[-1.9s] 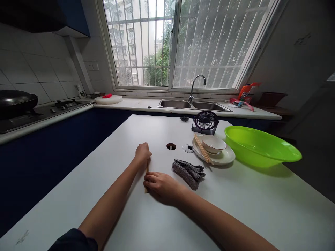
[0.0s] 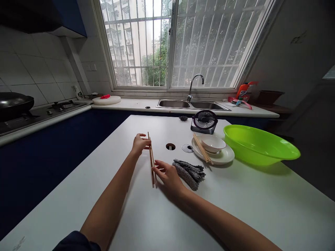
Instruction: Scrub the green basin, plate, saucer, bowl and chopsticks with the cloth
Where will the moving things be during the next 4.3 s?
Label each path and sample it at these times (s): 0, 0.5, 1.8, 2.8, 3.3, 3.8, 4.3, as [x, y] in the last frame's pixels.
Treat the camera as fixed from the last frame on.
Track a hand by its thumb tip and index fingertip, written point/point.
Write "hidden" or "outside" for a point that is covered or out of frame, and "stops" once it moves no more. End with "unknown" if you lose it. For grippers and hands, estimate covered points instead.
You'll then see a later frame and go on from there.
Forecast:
pair of wooden chopsticks: [152, 160] [157, 147] [203, 145] [202, 145] [202, 147] stops
left hand: [152, 142]/[146, 136] [149, 134]/[142, 131] [197, 140]/[195, 139] [201, 147]/[198, 140] [202, 148]/[198, 140] [198, 144]/[195, 138] [154, 134]/[155, 134]
right hand: [153, 167]/[151, 164] [164, 157]/[160, 156] [205, 154]/[198, 154] [203, 156]/[199, 157] [206, 153]/[202, 152] [212, 149]/[207, 147] [186, 158]/[179, 154]

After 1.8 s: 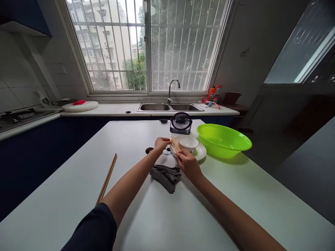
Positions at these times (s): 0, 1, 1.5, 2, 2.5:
left hand: [172, 142]/[171, 141] [177, 149]/[175, 141] [177, 149]/[175, 141] [172, 146]/[171, 140] [127, 142]/[128, 141]
right hand: [178, 156]/[173, 156] [177, 158]/[174, 159] [179, 154]/[176, 154] [183, 150]/[180, 148] [157, 163]/[150, 160]

